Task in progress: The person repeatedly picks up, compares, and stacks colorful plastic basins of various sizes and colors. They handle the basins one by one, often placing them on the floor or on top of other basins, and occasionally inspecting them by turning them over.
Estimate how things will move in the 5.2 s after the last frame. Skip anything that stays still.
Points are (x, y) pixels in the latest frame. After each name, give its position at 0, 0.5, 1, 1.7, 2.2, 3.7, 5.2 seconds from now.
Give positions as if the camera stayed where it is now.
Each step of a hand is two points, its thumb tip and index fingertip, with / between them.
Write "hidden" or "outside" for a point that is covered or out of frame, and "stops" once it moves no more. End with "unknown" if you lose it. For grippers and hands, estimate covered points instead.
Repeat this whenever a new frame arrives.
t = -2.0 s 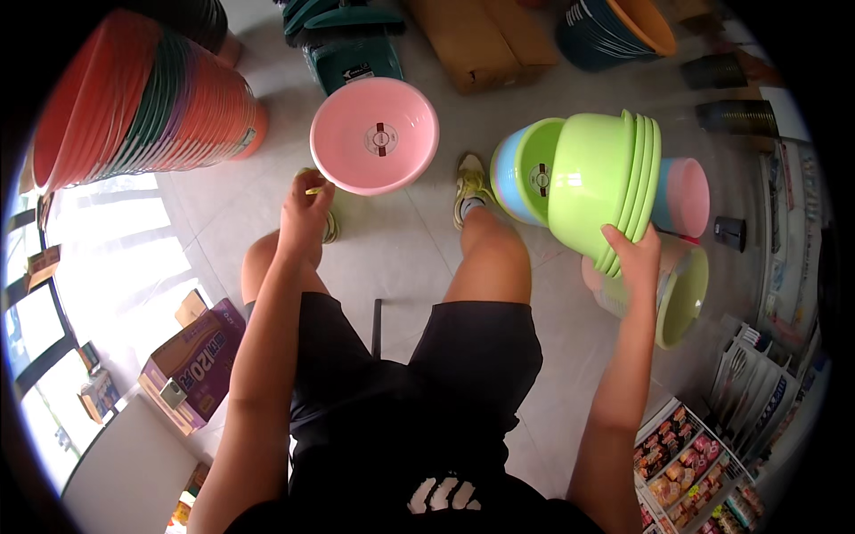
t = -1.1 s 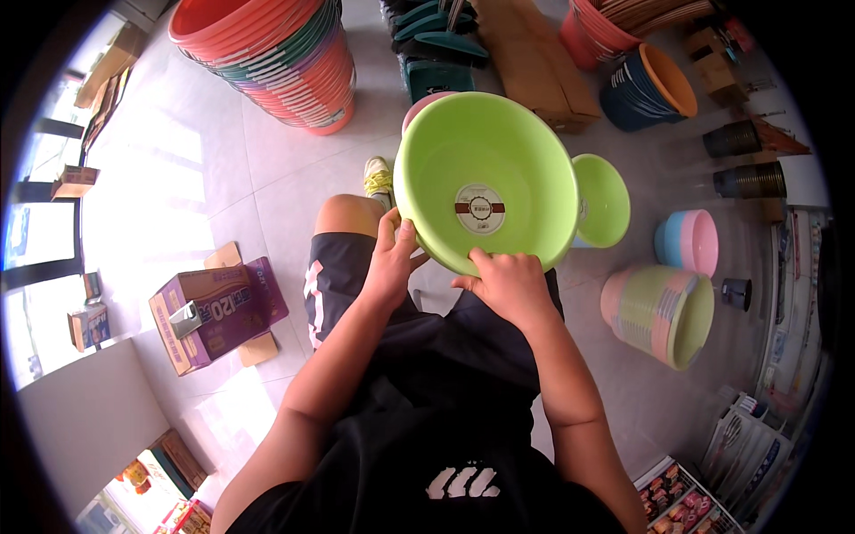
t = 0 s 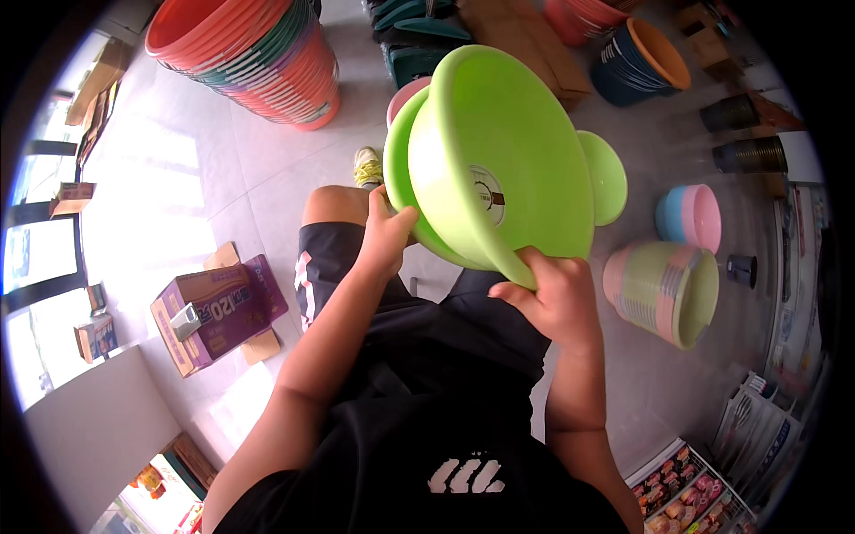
green plastic basin: (502, 167) (662, 184) (500, 120) (452, 125) (469, 102) (469, 102) hidden
green plastic basin: (407, 180) (415, 146) (336, 114) (332, 110) (363, 107) (487, 164) (442, 111)
green plastic basin: hidden hidden hidden hidden hidden (422, 177) (323, 118)
left hand: (415, 209)/(396, 186) (360, 196)/(353, 185) (307, 173)/(308, 170) (293, 177)/(294, 165) (326, 167)/(322, 161) (417, 211)/(401, 196) (290, 171)/(293, 165)
right hand: (486, 289)/(513, 253) (685, 269)/(696, 242) (492, 168)/(501, 163) (451, 176)/(451, 171) (464, 146)/(469, 143) (530, 247)/(533, 228) (422, 176)/(430, 170)

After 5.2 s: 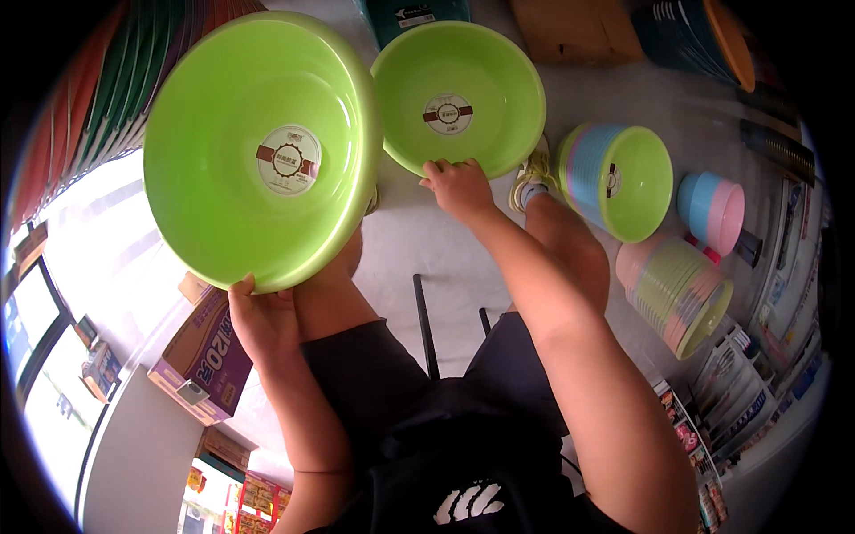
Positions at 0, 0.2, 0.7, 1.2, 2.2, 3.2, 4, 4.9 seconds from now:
green plastic basin: (460, 101) (466, 102) (480, 103) (491, 145) (524, 425) (524, 425) hidden hidden
green plastic basin: (263, 152) (276, 147) (283, 154) (426, 220) (604, 391) (693, 291) (462, 100) (490, 139)
green plastic basin: hidden hidden hidden hidden (482, 298) (276, 180) (266, 183) (296, 165)
left hand: (244, 273)/(244, 248) (252, 273)/(252, 244) (265, 270)/(263, 247) (367, 299)/(367, 269) (482, 367)/(491, 331) (252, 305)/(255, 280) (238, 316)/(250, 288) (260, 285)/(270, 259)
right hand: (425, 182)/(436, 173) (429, 183)/(439, 174) (439, 178)/(445, 161) (487, 354)/(500, 333) (518, 402)/(531, 390) (686, 332)/(693, 310) (430, 183)/(442, 168) (523, 303)/(535, 275)

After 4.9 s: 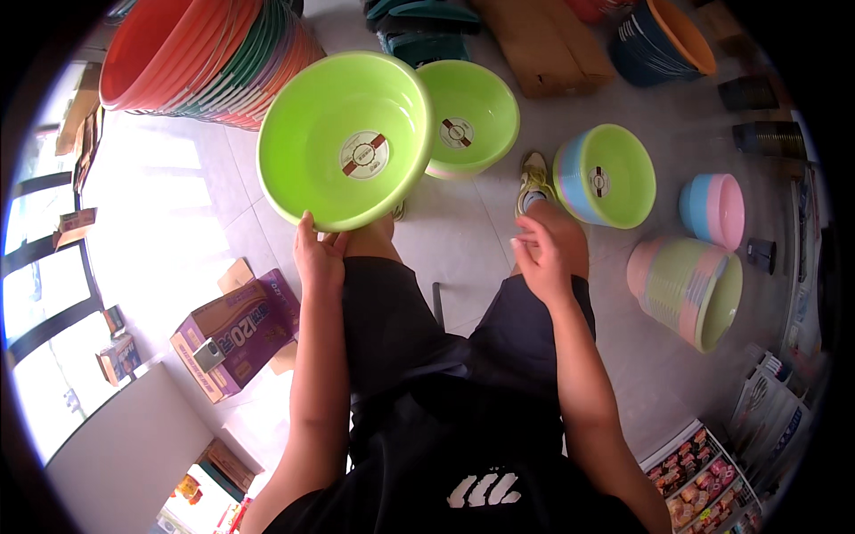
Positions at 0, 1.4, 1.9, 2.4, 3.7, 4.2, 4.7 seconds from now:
green plastic basin: (345, 142) (442, 122) (442, 122) (448, 121) (409, 113) stops
green plastic basin: (617, 176) (617, 176) (613, 174) (617, 172) (505, 253) (525, 269) (561, 294)
left hand: (306, 212)/(315, 204) (402, 159)/(404, 176) (408, 168)/(392, 181) (414, 174)/(397, 181) (441, 275)/(436, 264) (453, 270)/(445, 265) (468, 271)/(435, 259)
right hand: (514, 243)/(521, 220) (570, 206)/(582, 205) (571, 206)/(582, 204) (581, 206)/(592, 204) (472, 315)/(492, 299) (474, 320)/(498, 295) (564, 316)/(567, 300)

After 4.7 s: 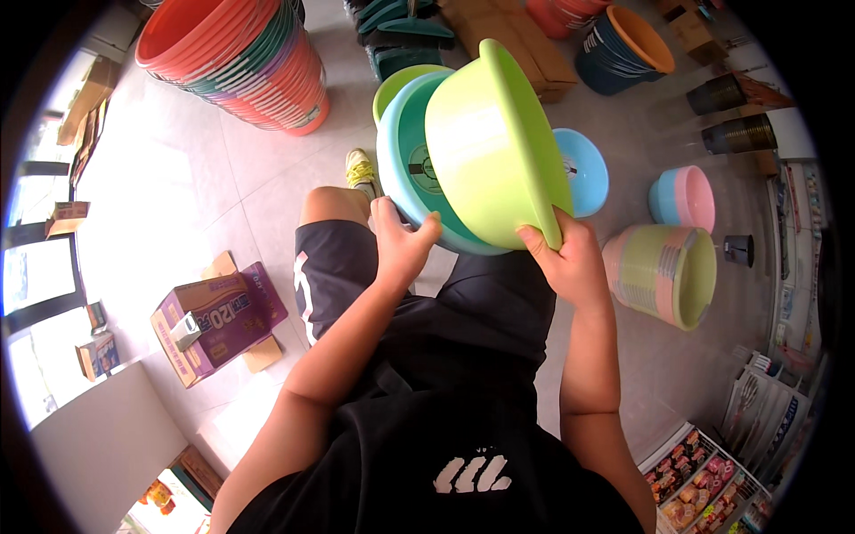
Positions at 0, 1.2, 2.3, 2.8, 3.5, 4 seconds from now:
green plastic basin: (497, 150) (449, 87) (408, 76) stops
blue plastic basin: (417, 163) (303, 130) (340, 121) (488, 144) (501, 155) (629, 197)
blue plastic basin: hidden hidden hidden hidden (432, 153) (358, 126)
left hand: (436, 216)/(406, 210) (273, 202)/(273, 183) (304, 178)/(297, 164) (445, 184)/(433, 179) (451, 203)/(427, 203) (301, 176)/(303, 163)
right hand: (522, 228)/(525, 218) (465, 155)/(461, 152) (433, 192)/(434, 176) (437, 233)/(455, 210) (521, 210)/(526, 195) (663, 235)/(663, 224)

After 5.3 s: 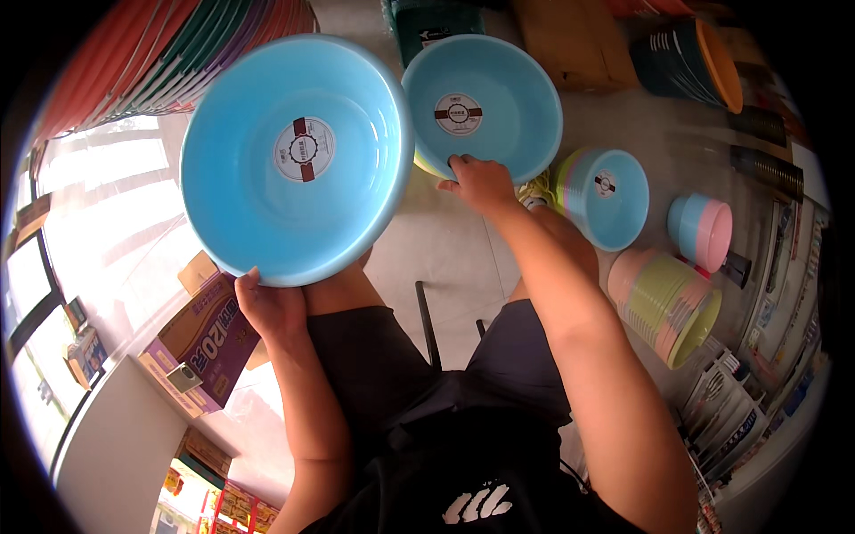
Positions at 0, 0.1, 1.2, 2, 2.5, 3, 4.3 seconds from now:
blue plastic basin: (482, 112) (482, 111) hidden (522, 286) (522, 286) (522, 286) hidden
blue plastic basin: (297, 160) (297, 159) (577, 420) (614, 499) (649, 482) (681, 370) (481, 111)
blue plastic basin: hidden hidden hidden (523, 273) (533, 253) (382, 165) (296, 160)
left hand: (251, 270)/(250, 237) (252, 270)/(251, 237) (470, 318)/(452, 292) (537, 355)/(528, 351) (491, 312)/(498, 306) (315, 265)/(315, 244) (252, 272)/(255, 243)
right hand: (442, 185)/(459, 167) (442, 186)/(458, 167) (526, 369)/(554, 347) (550, 386)/(553, 364) (647, 414)/(642, 385) (701, 394)/(701, 362) (438, 180)/(453, 172)

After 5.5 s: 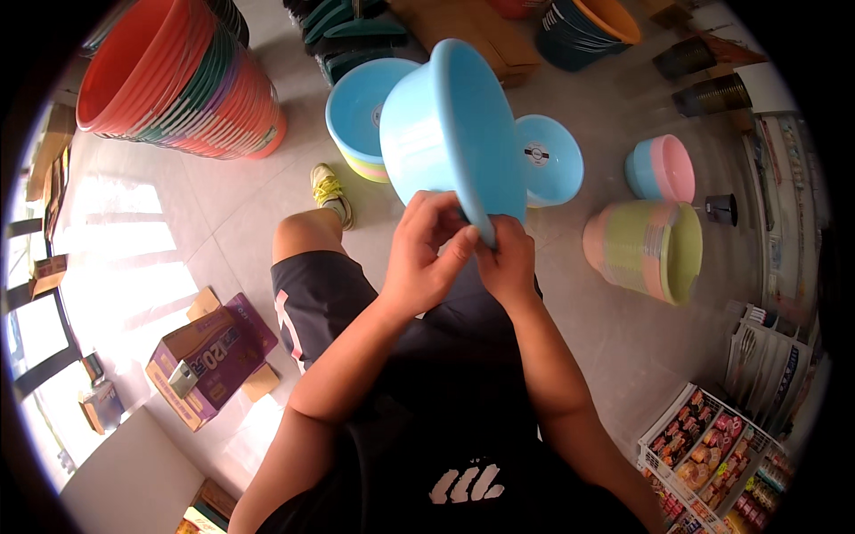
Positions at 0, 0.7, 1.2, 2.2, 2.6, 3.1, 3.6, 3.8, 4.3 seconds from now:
blue plastic basin: (452, 140) (532, 145) (397, 96) (393, 112) stops
stack of blue plastic basins: (549, 160) (549, 160) (549, 160) (549, 160) (549, 160) (540, 152) (542, 149) (545, 148) (563, 139)
left hand: (468, 230)/(460, 206) (318, 248)/(316, 245) (320, 248)/(317, 246) (333, 250)/(329, 241) (343, 240)/(335, 232) (355, 238)/(353, 226) (348, 238)/(346, 228) (346, 238)/(345, 229) (343, 233)/(341, 230)
right hand: (462, 235)/(475, 221) (569, 192)/(555, 192) (386, 151)/(401, 145) (445, 147)/(450, 134) (508, 201)/(524, 188) (510, 195)/(522, 190) (521, 180)/(535, 176) (529, 177)/(543, 173) (565, 171)/(577, 164)

